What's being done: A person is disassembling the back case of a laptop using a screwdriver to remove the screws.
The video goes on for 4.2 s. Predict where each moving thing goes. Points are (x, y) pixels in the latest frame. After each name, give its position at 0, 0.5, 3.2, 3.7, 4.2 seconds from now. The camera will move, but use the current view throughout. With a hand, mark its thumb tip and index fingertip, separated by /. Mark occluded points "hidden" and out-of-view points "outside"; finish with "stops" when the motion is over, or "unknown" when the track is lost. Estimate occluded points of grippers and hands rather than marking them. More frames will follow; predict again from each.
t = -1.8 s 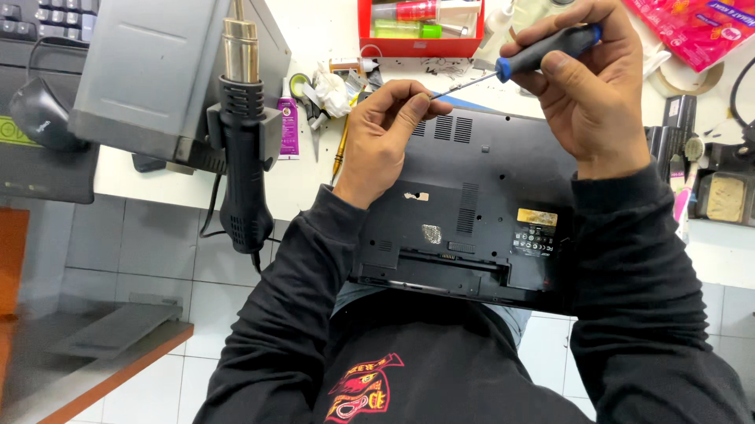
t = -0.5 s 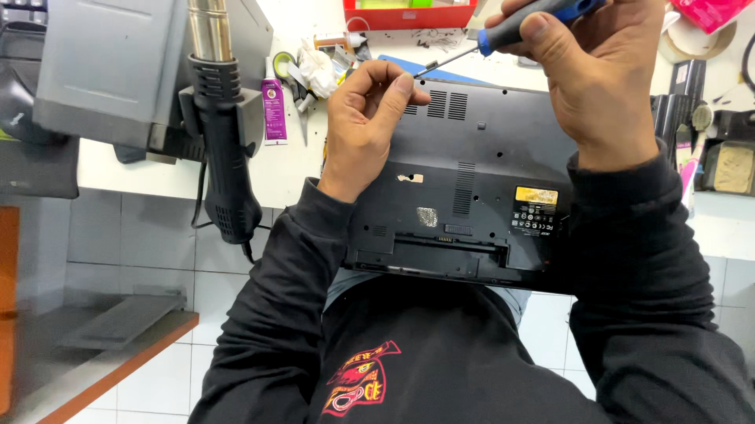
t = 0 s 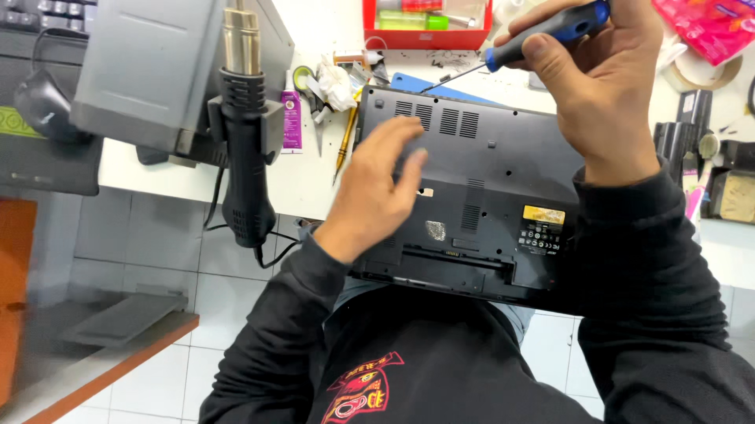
blue and black screwdriver: (514, 51) (405, 43) hidden hidden (552, 134)
left hand: (424, 156)/(427, 131) (432, 198)/(428, 157) (375, 72)/(379, 78) (367, 78)/(368, 48) (489, 167)/(493, 152)
right hand: (525, 27)/outside (403, 40)/outside unknown

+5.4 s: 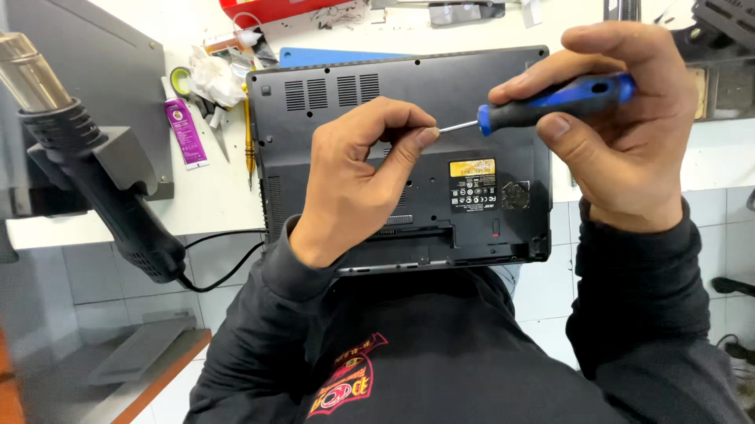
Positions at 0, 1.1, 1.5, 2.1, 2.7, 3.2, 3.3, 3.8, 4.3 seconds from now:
blue and black screwdriver: (519, 112) (454, 161) (426, 178) (408, 197) (430, 173) (464, 197) (472, 199) (491, 204) (502, 205)
left hand: (428, 128)/(428, 136) (354, 141)/(366, 150) (348, 142)/(359, 148) (349, 140)/(361, 147) (319, 152)/(328, 146) (352, 203)/(364, 213) (363, 205)/(377, 213) (389, 207)/(400, 212) (396, 201)/(410, 207)
right hand: (545, 118)/(573, 46) (463, 165)/(440, 135) (433, 186)/(399, 158) (418, 204)/(405, 191) (422, 189)/(422, 165) (475, 203)/(508, 165) (483, 204)/(515, 166) (500, 210)/(535, 169) (515, 211)/(550, 170)

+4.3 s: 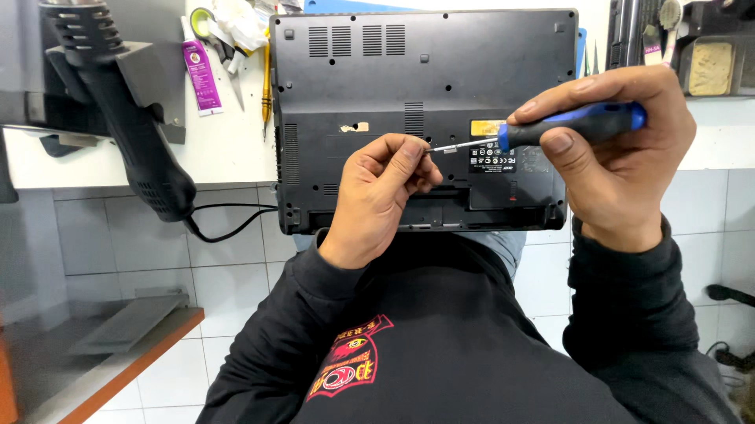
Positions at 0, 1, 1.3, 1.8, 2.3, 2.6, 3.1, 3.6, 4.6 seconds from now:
blue and black screwdriver: (531, 134) (544, 125) (531, 106) (497, 92) (431, 112) (372, 168) (337, 210) (334, 209) (258, 230)
left hand: (416, 145)/(428, 154) (422, 142)/(441, 143) (404, 134)/(435, 142) (401, 171)/(417, 158) (251, 201)/(277, 177) (205, 242)/(252, 179) (230, 245)/(277, 176) (236, 237)/(277, 176) (307, 226)/(308, 217)
right hand: (544, 137)/(584, 95) (558, 123)/(598, 86) (555, 83)/(575, 56) (520, 67)/(535, 36) (440, 94)/(454, 52) (373, 162)/(369, 118) (335, 223)/(313, 187) (329, 225)/(309, 190) (277, 245)/(244, 262)

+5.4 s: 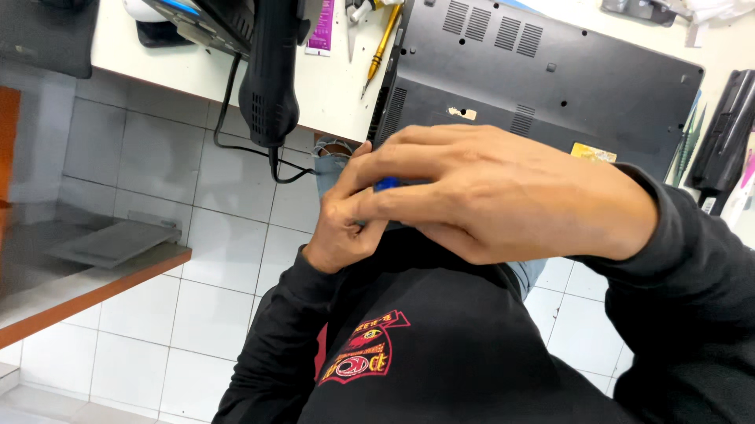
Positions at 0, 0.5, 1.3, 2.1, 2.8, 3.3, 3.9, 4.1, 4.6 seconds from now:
blue and black screwdriver: (387, 185) (387, 187) (387, 190) (400, 190) (447, 146) (464, 153) (476, 171) (497, 158) (753, 116)
left hand: (387, 195)/(396, 192) (388, 201)/(405, 191) (385, 198)/(400, 196) (375, 194)/(398, 180) (421, 186)/(407, 186) (449, 184)/(427, 174) (451, 184)/(436, 196) (473, 204)/(445, 186) (447, 150)/(419, 96)
right hand: (397, 206)/(343, 220) (393, 210)/(356, 207) (382, 210)/(334, 219) (392, 219)/(372, 181) (422, 165)/(438, 133) (435, 173)/(449, 141) (449, 194)/(457, 155) (472, 171)/(483, 144) outside

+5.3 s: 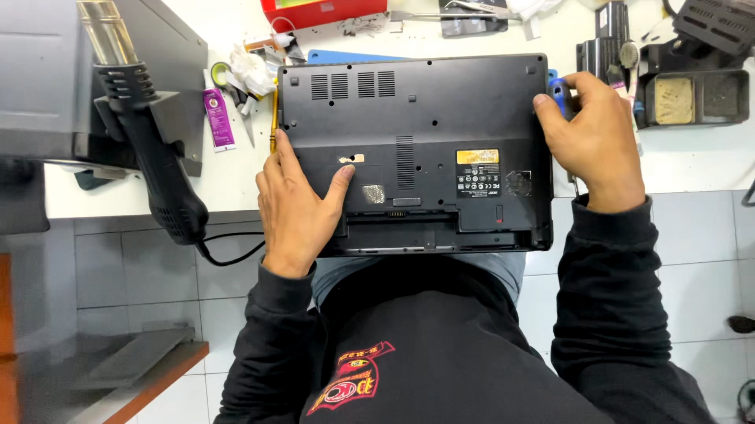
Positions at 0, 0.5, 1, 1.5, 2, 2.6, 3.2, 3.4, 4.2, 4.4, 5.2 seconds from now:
black laptop: (415, 155) (415, 156) (417, 158) (422, 161) (424, 162) (430, 162) (433, 163) (433, 163) (422, 161) (420, 160) (414, 156)
blue and black screwdriver: (564, 108) (557, 96) (581, 85) (597, 91) (598, 100) (609, 100) (612, 101) (612, 104) (616, 105) (610, 106) (594, 132)
left hand: (349, 168)/(276, 132) (347, 163)/(277, 125) (338, 162)/(261, 131) (333, 167)/(264, 139) (333, 171)/(263, 142) (338, 178)/(260, 140) (342, 184)/(260, 144) (342, 179)/(262, 139) (331, 159)/(266, 130) (330, 158)/(267, 135) (328, 157)/(273, 136)
right hand: (541, 97)/(552, 99) (532, 92)/(547, 84) (557, 73)/(570, 70) (577, 76)/(590, 70) (578, 81)/(597, 69) (591, 83)/(608, 74) (594, 84)/(610, 74) (594, 87)/(610, 76) (591, 90)/(609, 79) (588, 91)/(604, 79) (573, 125)/(580, 108)

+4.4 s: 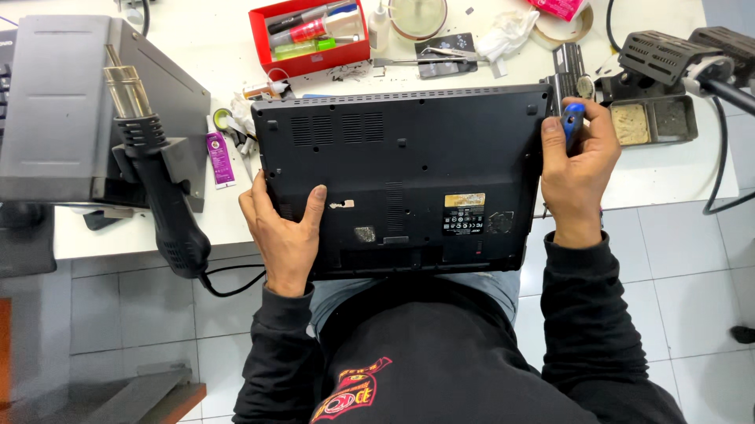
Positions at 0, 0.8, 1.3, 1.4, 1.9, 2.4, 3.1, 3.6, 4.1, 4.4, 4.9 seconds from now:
black laptop: (405, 187) (400, 184) (405, 181) (404, 177) (400, 205) (388, 175) (371, 166) (371, 176) (387, 166) (384, 171) (389, 173)
blue and black screwdriver: (570, 131) (560, 154) (553, 163) (552, 164) (539, 163) (563, 189) (538, 190) (533, 201) (544, 217) (542, 216) (491, 172)
left hand: (321, 189)/(263, 171) (320, 188)/(268, 171) (358, 191)/(303, 152) (384, 184)/(329, 141) (452, 142)/(403, 131) (399, 81)/(354, 106) (349, 66)/(315, 103) (371, 78)/(335, 104) (428, 72)/(381, 98) (429, 71)/(382, 98) (432, 75)/(395, 96)
right hand: (549, 119)/(562, 108) (541, 149)/(545, 134) (524, 161)/(544, 137) (523, 161)/(544, 138) (505, 161)/(527, 139) (536, 184)/(534, 169) (506, 197)/(510, 175) (507, 208)/(513, 199) (522, 222)/(541, 228) (522, 221)/(542, 223) (465, 178)/(466, 163)

